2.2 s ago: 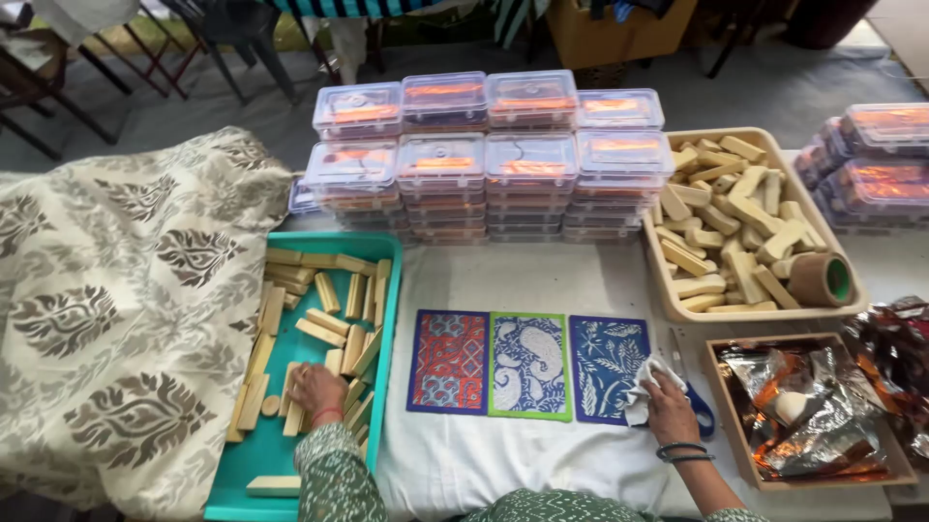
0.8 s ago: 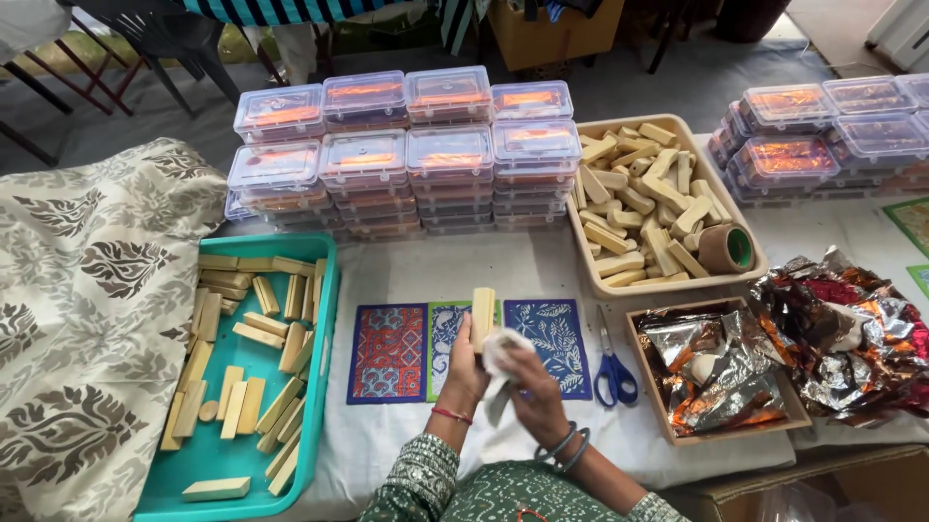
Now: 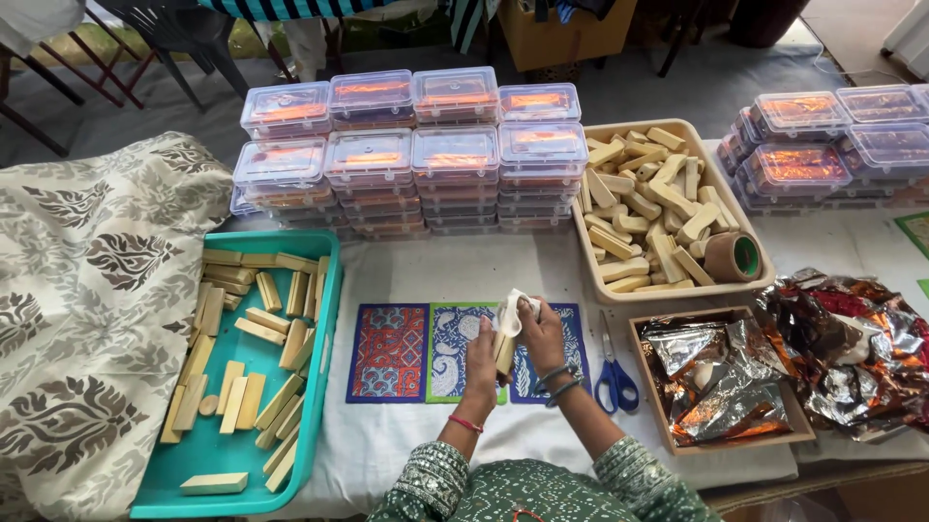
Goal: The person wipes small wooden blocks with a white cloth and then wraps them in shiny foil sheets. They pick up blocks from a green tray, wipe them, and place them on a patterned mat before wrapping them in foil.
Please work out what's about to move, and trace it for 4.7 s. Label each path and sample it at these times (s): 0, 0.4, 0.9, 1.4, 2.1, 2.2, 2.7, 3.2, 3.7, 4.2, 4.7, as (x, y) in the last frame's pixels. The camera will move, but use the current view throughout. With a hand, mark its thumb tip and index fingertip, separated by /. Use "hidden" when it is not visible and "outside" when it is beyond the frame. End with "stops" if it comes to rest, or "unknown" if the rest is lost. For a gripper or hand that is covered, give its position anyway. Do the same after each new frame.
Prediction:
white cloth: (515, 310) (497, 331) (505, 318) (491, 350) (482, 308) (477, 323) (511, 324) (506, 326) (501, 306) (510, 301) (508, 348)
pale wooden block bunch: (504, 349) (482, 322) (487, 320) (474, 321) (485, 335) (467, 320) (480, 320) (486, 314) (489, 327) (497, 333) (488, 324)
left hand: (484, 319)/(509, 344) (465, 316)/(485, 306) (470, 313)/(498, 309) (456, 304)/(472, 305) (467, 309)/(487, 308) (452, 312)/(470, 304) (475, 306)/(471, 310) (483, 310)/(497, 306) (481, 306)/(498, 301) (483, 306)/(499, 306) (492, 312)/(491, 300)
right hand: (518, 302)/(512, 305) (499, 360)/(498, 332) (499, 353)/(490, 324) (496, 382)/(485, 360) (486, 316)/(481, 302) (480, 348)/(475, 326) (515, 337)/(514, 317) (505, 354)/(502, 328) (494, 345)/(492, 309) (510, 304)/(507, 294) (512, 352)/(510, 337)

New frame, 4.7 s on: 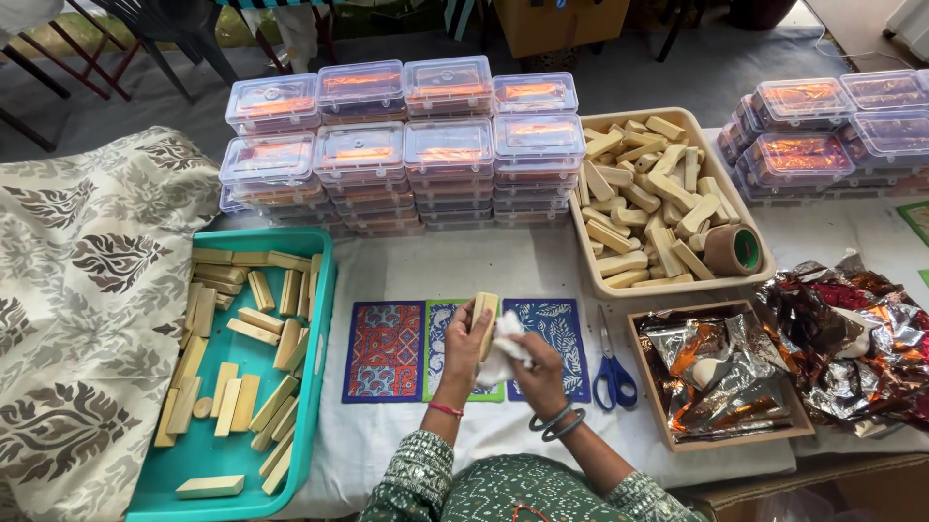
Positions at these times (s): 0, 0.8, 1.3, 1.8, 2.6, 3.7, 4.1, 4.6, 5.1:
white cloth: (504, 347) (489, 334) (534, 305) (519, 315) (505, 303) (501, 317) (526, 332) (508, 320) (533, 349)
pale wooden block bunch: (483, 322) (471, 311) (512, 327) (521, 298) (528, 298) (482, 316) (501, 324) (515, 335) (393, 333)
left hand: (487, 310)/(486, 298) (476, 309)/(465, 302) (513, 333)/(517, 322) (503, 330)/(511, 318) (499, 336)/(512, 323) (472, 315)/(497, 307) (489, 330)/(482, 307) (520, 351)/(508, 326) (399, 341)/(385, 340)
right hand: (507, 351)/(505, 336) (490, 339)/(491, 320) (540, 295)/(533, 292) (513, 313)/(536, 282) (513, 309)/(526, 278) (496, 363)/(500, 319) (534, 322)/(526, 316) (539, 310)/(533, 306) (552, 335)/(552, 330)

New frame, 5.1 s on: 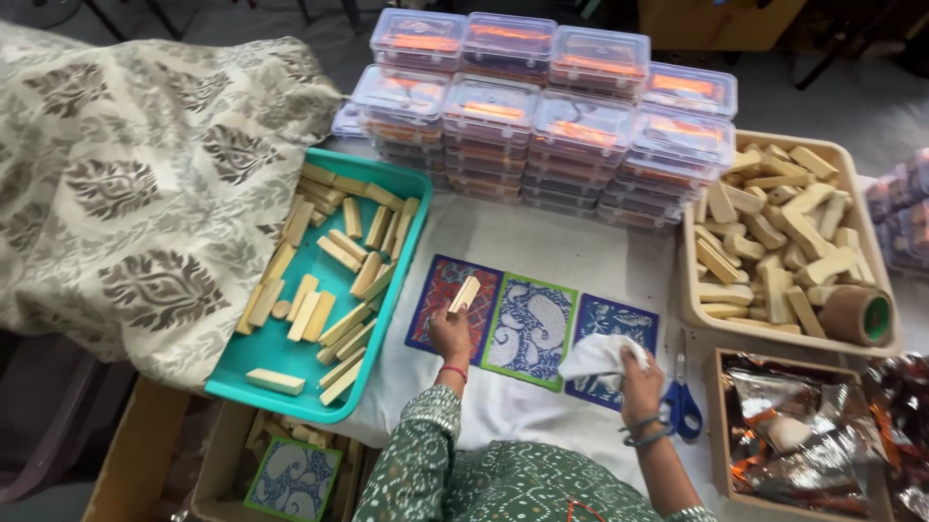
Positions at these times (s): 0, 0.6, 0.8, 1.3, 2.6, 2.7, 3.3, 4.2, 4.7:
white cloth: (599, 357) (610, 351) (613, 354) (609, 361) (598, 289) (614, 286) (610, 295) (609, 290) (601, 299)
pale wooden block bunch: hidden hidden hidden (330, 301) (585, 335) (590, 334) (584, 344) (581, 348) (577, 333)
left hand: (467, 306)/(453, 301) (392, 288)/(388, 285) (374, 312)/(354, 300) (340, 302)/(319, 300) (581, 307)/(597, 334) (589, 308)/(599, 328) (583, 312)/(597, 336) (578, 304)/(590, 328) (572, 295)/(586, 291)
right hand: (625, 349)/(625, 343) (595, 376)/(616, 350) (591, 379)/(613, 350) (611, 381)/(615, 362) (600, 297)/(608, 282) (613, 287)/(607, 286) (602, 325)/(614, 299) (605, 309)/(609, 288) (583, 327)/(606, 305)

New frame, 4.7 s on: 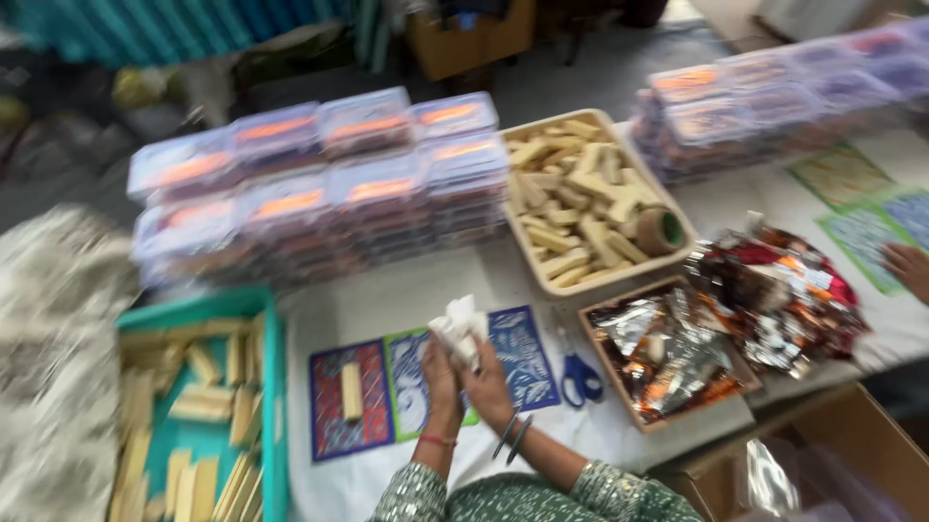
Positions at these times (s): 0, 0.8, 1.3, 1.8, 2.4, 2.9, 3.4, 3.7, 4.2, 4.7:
white cloth: (459, 328) (474, 336) (469, 344) (495, 322) (487, 360) (486, 380) (470, 325) (465, 321) (468, 379) (475, 351)
pale wooden block bunch: (456, 368) (471, 396) (467, 401) (487, 395) (459, 359) (461, 344) (473, 382) (464, 363) (435, 351) (461, 365)
left hand: (433, 339)/(446, 327) (456, 339)/(469, 334) (435, 349)/(471, 339) (489, 350)/(483, 333) (434, 336)/(451, 327) (437, 343)/(443, 324) (452, 364)/(474, 342) (449, 342)/(473, 346) (412, 344)/(431, 333) (441, 347)/(465, 341)
right hand: (457, 361)/(466, 330) (477, 361)/(477, 343) (457, 374)/(469, 348) (494, 330)/(501, 320) (472, 398)/(481, 366) (476, 395)/(485, 377) (477, 349)/(464, 312) (473, 345)/(471, 322) (474, 402)/(464, 370) (473, 360)/(474, 336)

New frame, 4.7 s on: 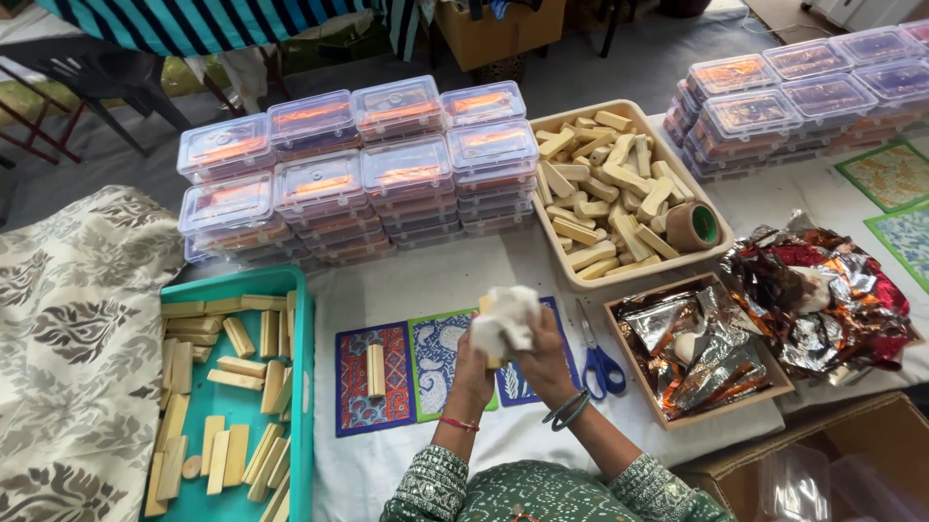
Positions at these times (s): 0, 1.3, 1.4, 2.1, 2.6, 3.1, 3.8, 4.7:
white cloth: (507, 320) (597, 330) (594, 317) (516, 362) (504, 366) (507, 355) (618, 306) (646, 308)
pale wooden block bunch: (491, 336) (522, 365) (527, 379) (476, 341) (403, 368) (390, 356) stops
left hand: (473, 315)/(497, 313) (507, 336)/(512, 322) (516, 340)/(525, 338) (475, 332)/(474, 331) (375, 372)/(380, 374) (372, 370)/(365, 367) (500, 394)/(483, 371) (499, 398)/(484, 372)
right hand: (505, 328)/(507, 306) (540, 354)/(542, 334) (538, 340)/(546, 318) (509, 379)/(504, 376) (516, 374)/(511, 376) (525, 375)/(522, 377) (617, 345)/(613, 319) (684, 339)/(674, 315)

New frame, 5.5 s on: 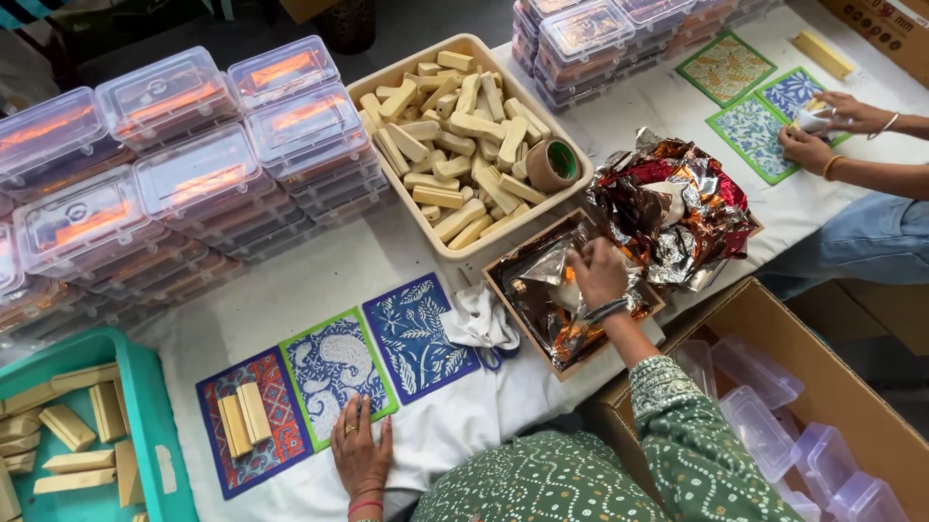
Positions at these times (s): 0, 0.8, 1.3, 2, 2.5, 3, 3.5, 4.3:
shiny copper foil sheet: (566, 287) (574, 280) (569, 285) (551, 298) (542, 277) (547, 275) (548, 279) (550, 288)
left hand: (386, 418)/(367, 398) (386, 418)/(367, 397) (388, 419)/(368, 399) (528, 316)/(514, 289) (499, 272)/(505, 282) (507, 278)/(513, 290) stops
right hand: (571, 254)/(586, 255) (535, 298)/(533, 282) (541, 271)/(541, 264) (543, 274)/(540, 269) (540, 287)/(542, 282) (519, 291)/(527, 275) (542, 310)/(531, 299) (552, 314)/(556, 287)

